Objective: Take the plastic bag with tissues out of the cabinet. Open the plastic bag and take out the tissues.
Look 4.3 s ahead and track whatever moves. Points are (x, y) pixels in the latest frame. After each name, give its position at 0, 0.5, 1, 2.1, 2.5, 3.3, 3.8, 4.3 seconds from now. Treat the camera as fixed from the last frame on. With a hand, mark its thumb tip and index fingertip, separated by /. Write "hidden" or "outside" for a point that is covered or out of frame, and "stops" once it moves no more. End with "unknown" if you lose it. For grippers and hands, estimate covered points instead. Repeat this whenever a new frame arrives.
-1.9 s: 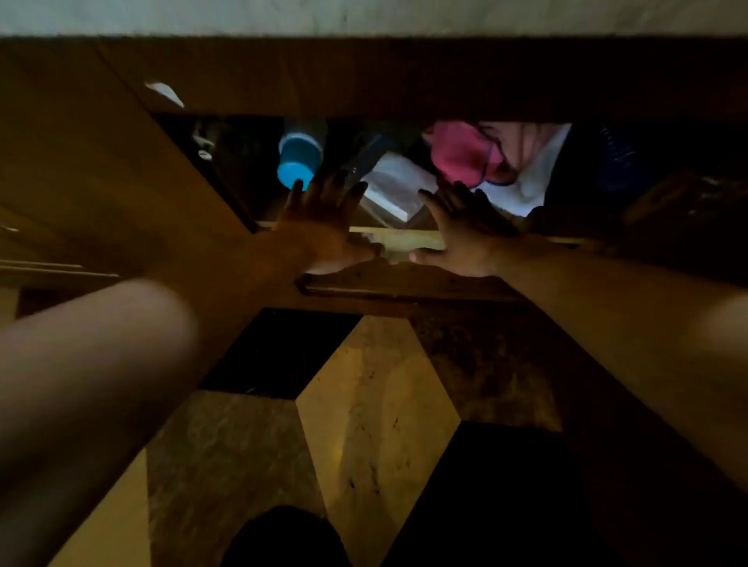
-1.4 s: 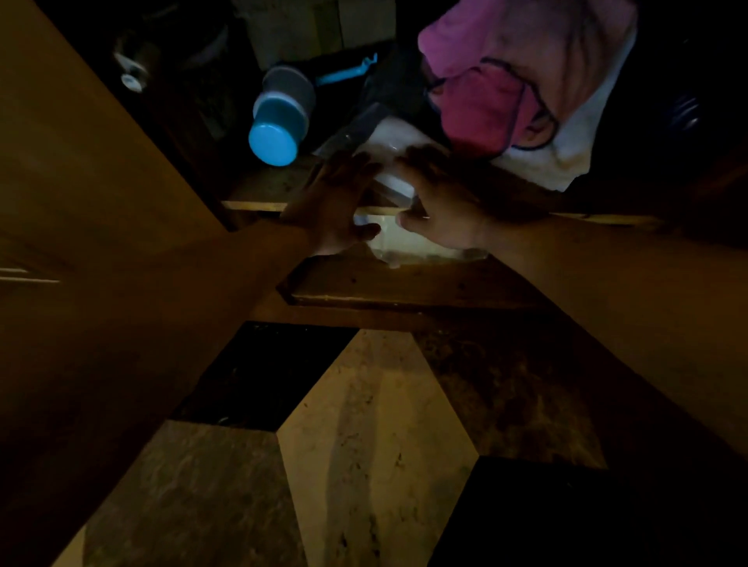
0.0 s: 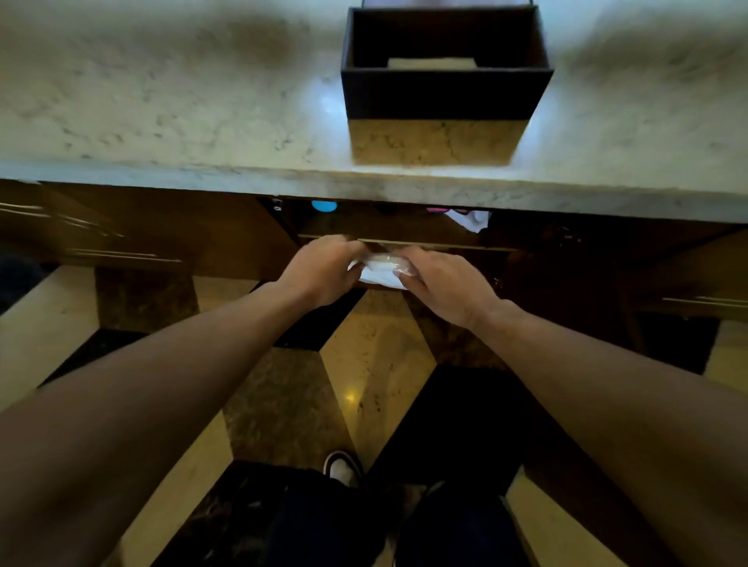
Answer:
clear plastic zip bag: (383, 267) (352, 147) (246, 44) outside outside outside outside outside
stack of white tissues: (383, 272) (353, 160) (252, 50) outside outside outside outside outside
left hand: (362, 261)/(370, 249) (313, 143)/(328, 113) (170, 73)/(188, 13) outside outside outside outside outside
right hand: (396, 269)/(394, 246) (386, 159)/(389, 139) (321, 56)/(327, 34) outside outside outside outside outside

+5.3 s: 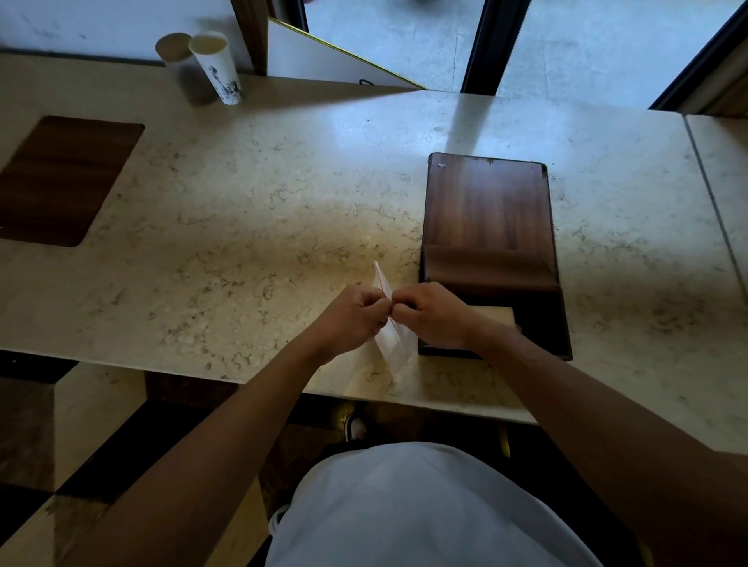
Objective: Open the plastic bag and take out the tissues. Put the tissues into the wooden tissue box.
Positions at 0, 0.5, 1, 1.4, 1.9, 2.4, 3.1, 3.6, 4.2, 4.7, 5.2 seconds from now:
clear plastic zip bag: (392, 325) (394, 310) (398, 308) (402, 318) (402, 296) (416, 293) (416, 309) (410, 310) (366, 298) (321, 313) (348, 320)
stack of white tissues: (389, 337) (388, 315) (395, 311) (401, 328) (394, 299) (397, 304) (403, 313) (397, 314) (427, 292) (441, 273) (423, 289)
left hand: (388, 303)/(386, 324) (363, 297)/(345, 317) (386, 290)/(373, 317) (407, 292)/(399, 317) (365, 281)/(347, 286) (382, 290)/(382, 291) (395, 288)/(402, 283) (390, 292)/(397, 287) (338, 289)/(345, 288) (300, 308)/(305, 308) (336, 335)/(335, 347)
right hand: (391, 307)/(400, 328) (424, 284)/(444, 306) (399, 271)/(406, 275) (404, 298)/(396, 283) (426, 290)/(416, 283) (447, 275)/(439, 258) (444, 304)/(439, 300) (418, 306)/(417, 287) (454, 282)/(451, 272) (468, 267)/(467, 260) (450, 282)/(449, 275)

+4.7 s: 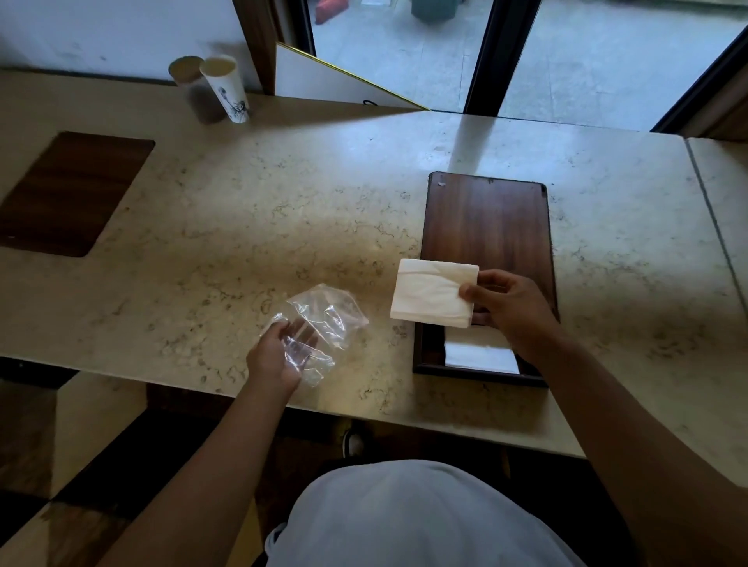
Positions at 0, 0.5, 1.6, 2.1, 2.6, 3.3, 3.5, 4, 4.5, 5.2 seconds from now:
clear plastic zip bag: (316, 329) (342, 337) (355, 325) stops
stack of white tissues: (434, 293) (417, 309) (413, 320) (461, 325) (499, 329) (501, 334) (503, 332) (509, 327) stops
wooden tissue box with hinged base: (482, 345) (482, 345) (482, 345) (482, 345) (482, 345) (482, 345) (482, 345) (482, 345) (484, 342) (493, 325)
left hand: (295, 323)/(300, 324) (330, 352)/(328, 363) (389, 281)/(409, 296) (431, 311)/(431, 311) (456, 308)/(450, 313) (455, 301)/(448, 318) (456, 307)/(453, 320) (455, 294)/(452, 309) (434, 275)/(424, 285) (417, 254)/(424, 265)
right hand: (460, 288)/(460, 280) (442, 303)/(442, 295) (440, 312)/(437, 303) (487, 328)/(483, 321) (512, 324)/(508, 325) (516, 334)/(513, 345) (515, 333)/(511, 338) (537, 314)/(530, 324) (551, 295)/(547, 303) (576, 286)/(568, 286)

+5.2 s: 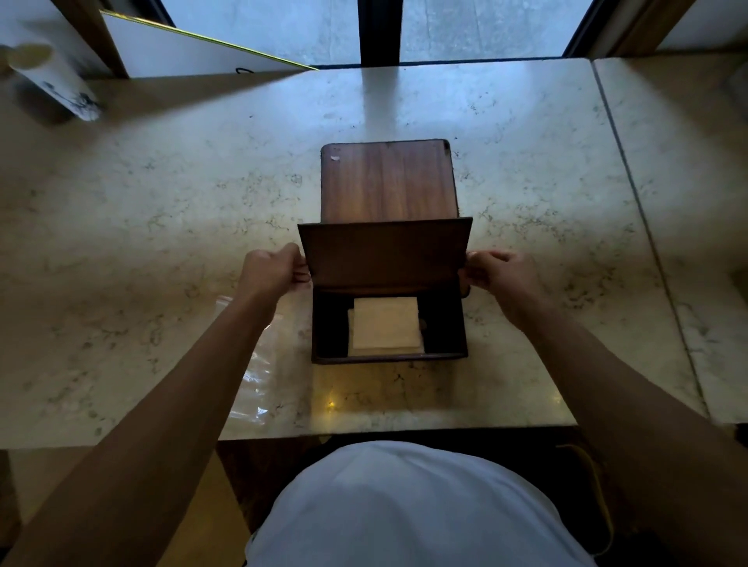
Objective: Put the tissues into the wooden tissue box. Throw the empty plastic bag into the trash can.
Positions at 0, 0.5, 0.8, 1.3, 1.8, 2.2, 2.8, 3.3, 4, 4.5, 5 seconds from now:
clear plastic zip bag: (251, 374) (251, 374) (251, 374) (251, 374) (251, 374) (251, 374) (251, 374) (251, 374) (251, 374) (251, 374) (239, 363)
left hand: (296, 257)/(306, 267) (308, 314)/(307, 304) (313, 325)/(309, 318) (312, 328)/(309, 320) (318, 304)/(322, 319) (309, 267)/(329, 308) (314, 316)/(309, 306) (320, 327)/(315, 318) (259, 300)/(262, 297) (182, 348)/(187, 340) (200, 355)/(199, 347)
right hand: (470, 259)/(464, 261) (465, 308)/(467, 297) (471, 303)/(468, 295) (474, 301)/(466, 296) (467, 287)/(455, 308) (467, 264)/(452, 298) (453, 320)/(466, 301) (457, 325)/(469, 303) (372, 290)/(380, 259) (260, 334)/(265, 304) (261, 358)/(280, 356)

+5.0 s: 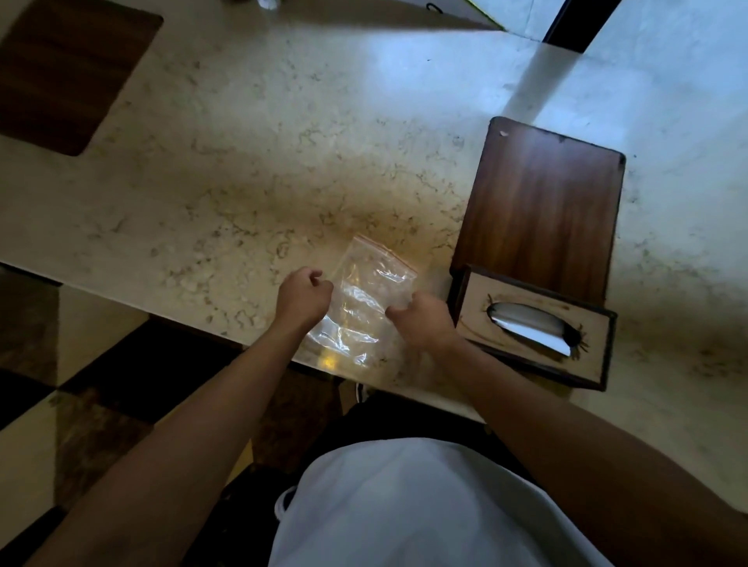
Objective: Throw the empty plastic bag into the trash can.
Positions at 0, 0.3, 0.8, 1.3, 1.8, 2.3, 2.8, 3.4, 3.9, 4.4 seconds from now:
clear plastic zip bag: (361, 304) (361, 308) (380, 290) (528, 309) (719, 526) outside outside outside (557, 522) (537, 510)
left hand: (326, 282)/(320, 273) (330, 292)/(332, 295) (345, 282)/(350, 277) (468, 284)/(486, 282) (692, 443)/(710, 464) outside outside (607, 552)/(608, 562) (563, 508)/(560, 502) (549, 497)/(542, 489)
right hand: (388, 307)/(401, 311) (388, 312)/(396, 311) (420, 288)/(418, 285) (568, 323)/(569, 314) outside outside outside outside (562, 539)/(551, 533) (540, 523)/(534, 520)

